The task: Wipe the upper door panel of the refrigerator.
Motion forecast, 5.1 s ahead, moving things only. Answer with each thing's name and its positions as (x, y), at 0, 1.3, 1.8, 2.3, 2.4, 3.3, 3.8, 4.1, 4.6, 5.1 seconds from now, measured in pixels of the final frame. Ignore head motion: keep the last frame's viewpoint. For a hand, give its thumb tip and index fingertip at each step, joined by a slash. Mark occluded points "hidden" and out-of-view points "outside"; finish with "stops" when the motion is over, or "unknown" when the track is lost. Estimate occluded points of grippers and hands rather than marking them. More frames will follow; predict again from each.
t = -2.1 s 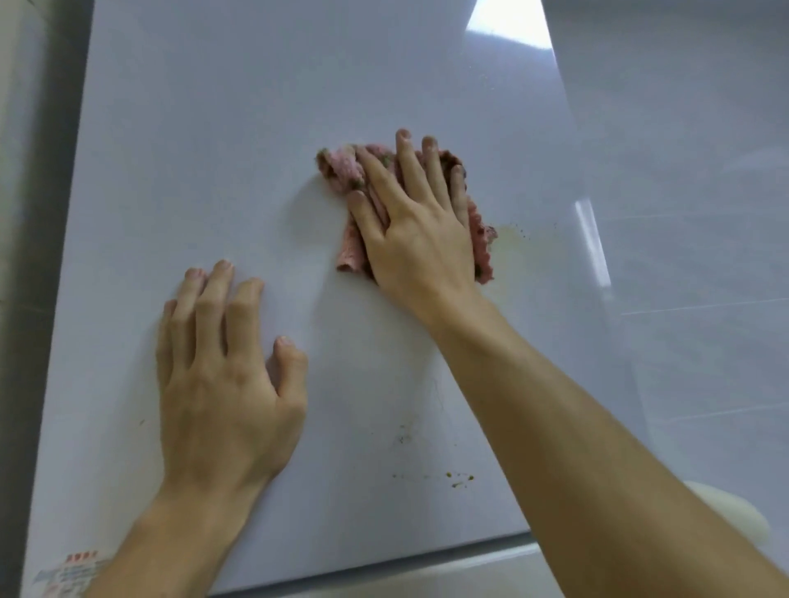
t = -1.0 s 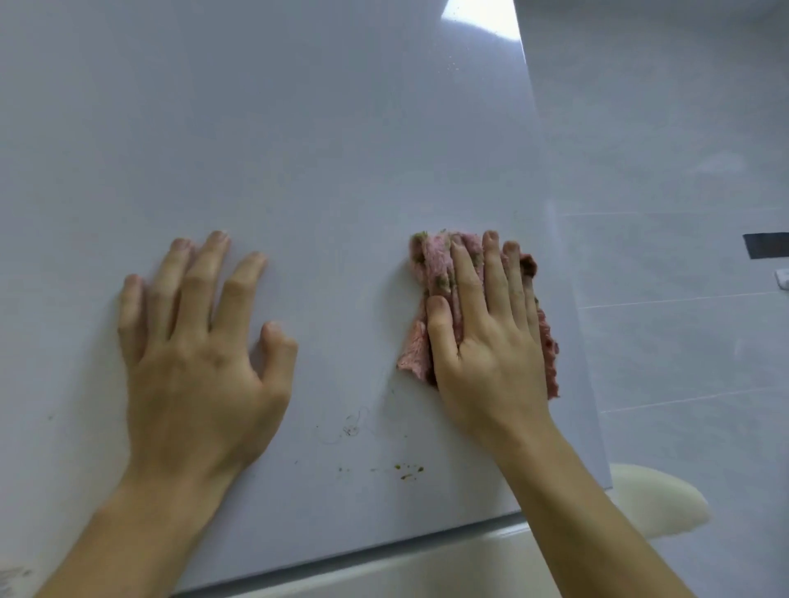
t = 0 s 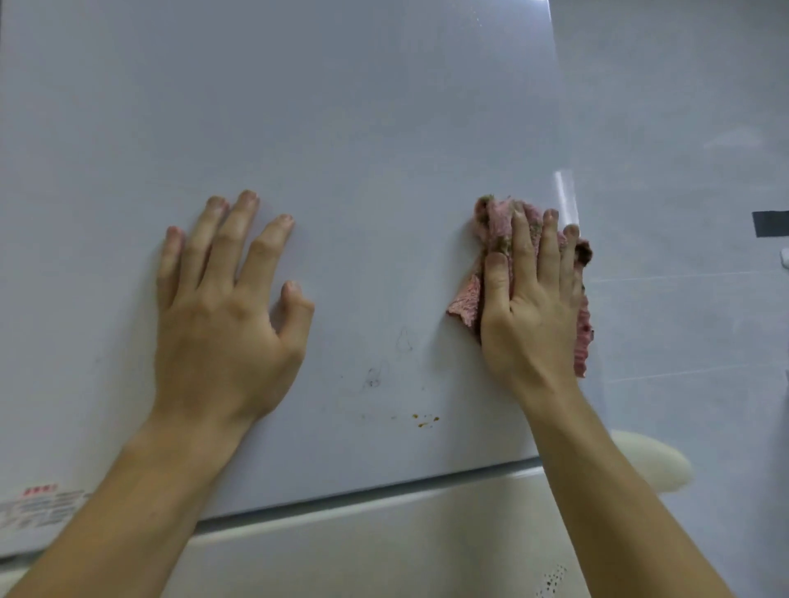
pink patterned cleaning cloth: (524, 281) (482, 351) (388, 386) (473, 383) (373, 395) (30, 485) (28, 453) (147, 356) (40, 454) (428, 365)
left hand: (285, 279)/(274, 215) (188, 334)/(190, 267) (155, 347)/(154, 282) (168, 352)/(157, 284) (146, 362)/(156, 288) outside outside outside outside (83, 386)/(77, 308)
right hand: (500, 252)/(524, 205) (454, 325)/(494, 275) (361, 379)/(379, 313) (449, 356)/(491, 305) (342, 378)/(377, 316) (3, 503)/outside outside (118, 347)/(124, 268) outside (410, 343)/(451, 288)

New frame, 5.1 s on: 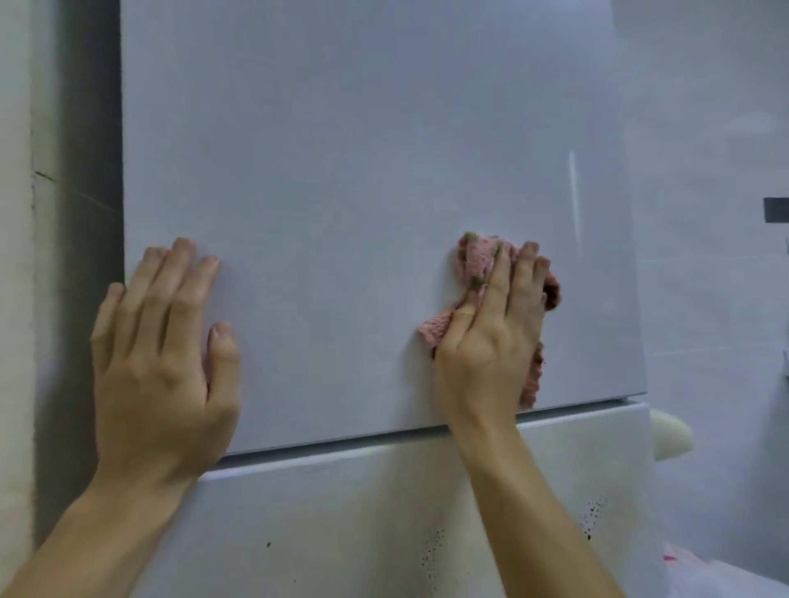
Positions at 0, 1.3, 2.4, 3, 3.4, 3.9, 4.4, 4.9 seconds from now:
pink patterned cleaning cloth: (496, 318) (511, 344) (609, 245) (624, 298) (546, 357) (206, 391) (153, 419) (244, 553)
left hand: (213, 323)/(202, 256) (320, 317)/(305, 256) (342, 316)/(319, 256) (341, 323)/(317, 261) (297, 345)/(286, 278) (97, 396)/(107, 320) (106, 409)/(153, 331) (187, 502)/(251, 461)
right hand: (481, 298)/(517, 250) (495, 329)/(510, 279) (603, 213)/(633, 175) (610, 285)/(628, 247) (525, 342)/(570, 300) (151, 392)/(189, 322) (133, 409)/(167, 312) (220, 591)/(282, 457)

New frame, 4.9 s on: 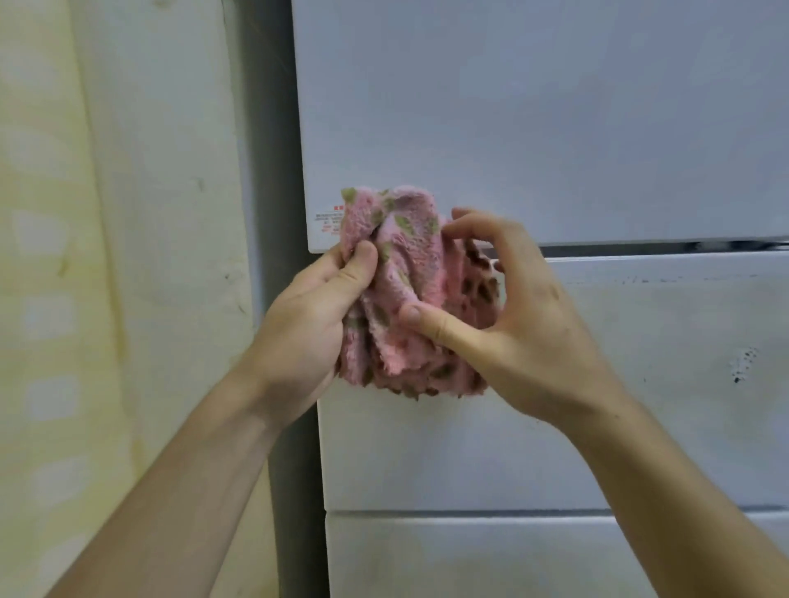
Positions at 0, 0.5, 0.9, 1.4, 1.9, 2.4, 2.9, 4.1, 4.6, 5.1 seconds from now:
pink patterned cleaning cloth: (411, 296) (521, 357) (520, 386) (516, 279) (462, 214) (395, 118) (389, 175) (547, 178) (616, 45) (775, 35)
left hand: (370, 244)/(410, 236) (459, 325)/(457, 303) (456, 299)/(461, 303) (494, 195)/(577, 233) (380, 209)/(392, 170) (286, 176)/(279, 119) (279, 159)/(290, 116) (388, 96)/(370, 12) (453, 107)/(445, 25) (507, 117)/(504, 48)
right hand: (400, 307)/(439, 228) (516, 275)/(526, 287) (538, 324)/(517, 321) (603, 159)/(505, 220) (436, 231)/(460, 160) (326, 112)/(352, 27) (337, 179)/(349, 104) (503, 182)/(525, 107) (565, 41)/outside (751, 27)/outside

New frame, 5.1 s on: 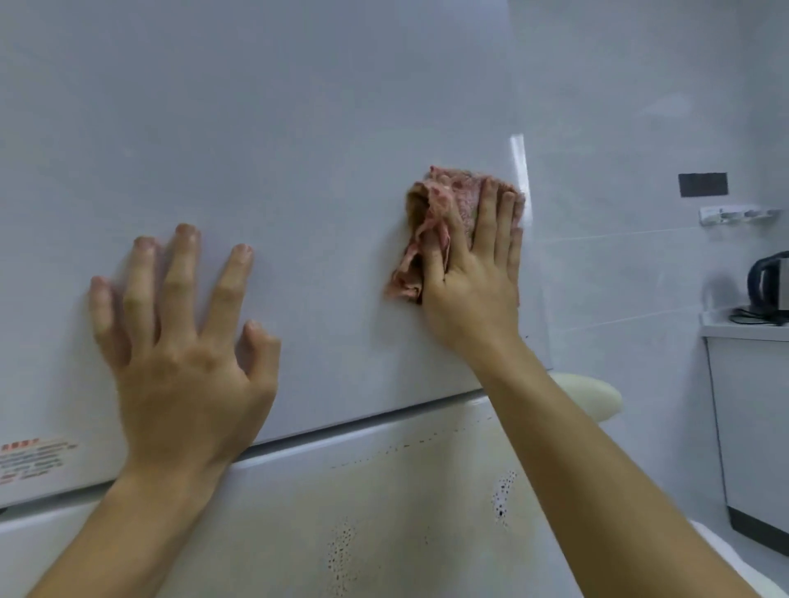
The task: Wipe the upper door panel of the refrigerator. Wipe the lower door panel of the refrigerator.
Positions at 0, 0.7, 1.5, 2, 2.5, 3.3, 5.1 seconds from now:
pink patterned cleaning cloth: (459, 234) (500, 203) (379, 349) (363, 318) (176, 372) (154, 409) (523, 441)
left hand: (242, 313)/(228, 248) (239, 320)/(227, 253) (125, 339)/(120, 265) (97, 343)/(99, 267) outside (19, 389)/(1, 307) (96, 418)/(57, 342)
right hand: (437, 233)/(453, 187) (482, 182)/(510, 148) (333, 344)/(363, 273) (316, 307)/(358, 242) (141, 381)/(133, 301) (102, 432)/(90, 354) (511, 436)/(529, 380)

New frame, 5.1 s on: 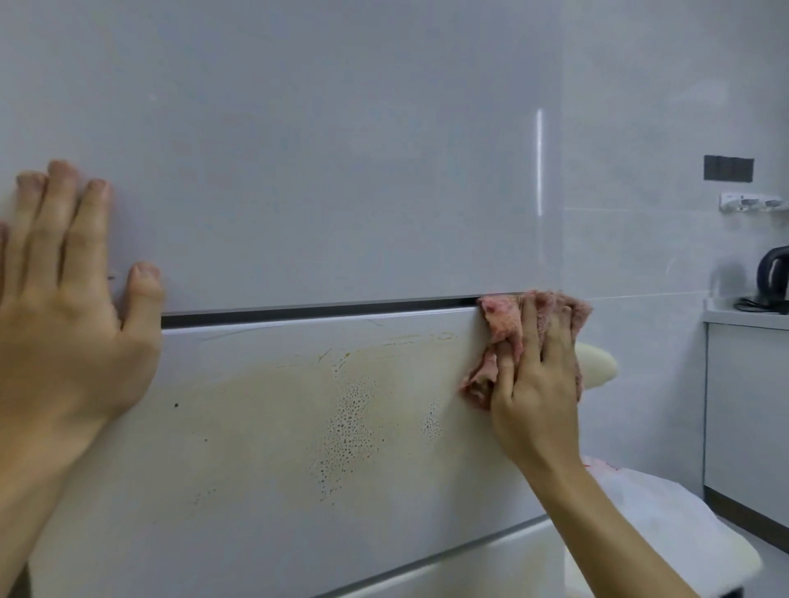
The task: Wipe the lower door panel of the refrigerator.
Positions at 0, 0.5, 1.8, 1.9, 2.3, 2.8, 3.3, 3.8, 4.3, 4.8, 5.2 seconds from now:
pink patterned cleaning cloth: (528, 349) (392, 356) (292, 376) (264, 376) (100, 405) (49, 396) (95, 414) (83, 479) (184, 579) (235, 579) (287, 439)
left hand: (133, 260)/(98, 184) (73, 338)/(48, 262) (34, 371)/(11, 294) (27, 380)/outside outside outside outside outside (48, 492)/(44, 407) (99, 489)/(77, 415) (130, 491)/(104, 421)
right hand: (516, 341)/(539, 295) (346, 346)/(357, 304) (262, 371)/(287, 310) (219, 370)/(248, 306) (43, 416)/(41, 336) outside (24, 432)/(55, 344) (27, 496)/(23, 418) (146, 597)/(141, 525) (195, 581)/(203, 512) (250, 436)/(278, 372)

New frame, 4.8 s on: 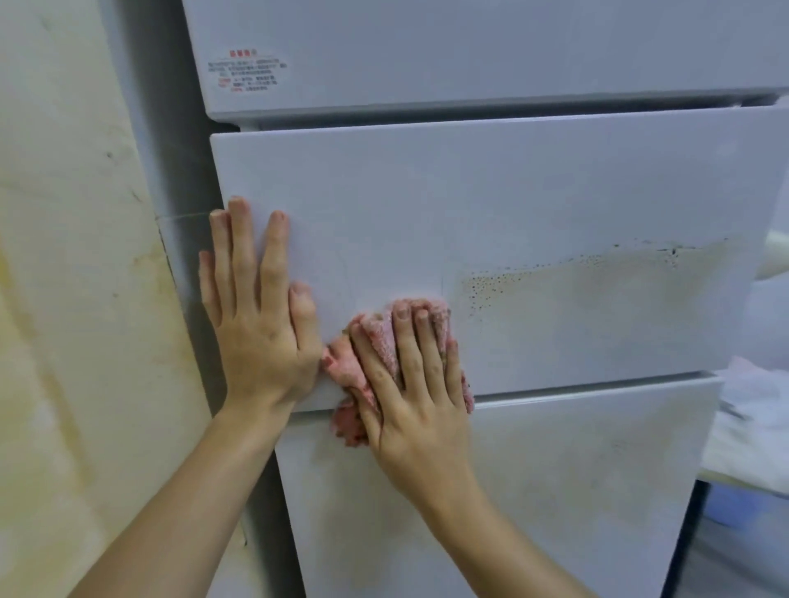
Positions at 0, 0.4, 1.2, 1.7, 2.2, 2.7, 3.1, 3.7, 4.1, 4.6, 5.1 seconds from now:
pink patterned cleaning cloth: (397, 370) (445, 251) (452, 277) (483, 269) (486, 367) (518, 350) (550, 246) (586, 254) (590, 333) (627, 301) (658, 262)
left hand: (288, 282)/(266, 215) (311, 287)/(288, 219) (318, 285)/(289, 224) (334, 290)/(317, 223) (342, 293)/(320, 226) (375, 294)/(364, 229) (375, 294)/(362, 230) (397, 297)/(372, 234) (444, 304)/(422, 241) (464, 305)/(442, 240) (489, 301)/(484, 237)
right hand: (364, 368)/(368, 313) (410, 246)/(436, 183) (417, 274)/(440, 215) (454, 263)/(468, 202) (455, 364)/(464, 306) (494, 352)/(511, 292) (530, 247)/(549, 171) (561, 253)/(589, 184) (568, 330)/(591, 275) (610, 298)/(633, 243) (640, 256)/(667, 200)

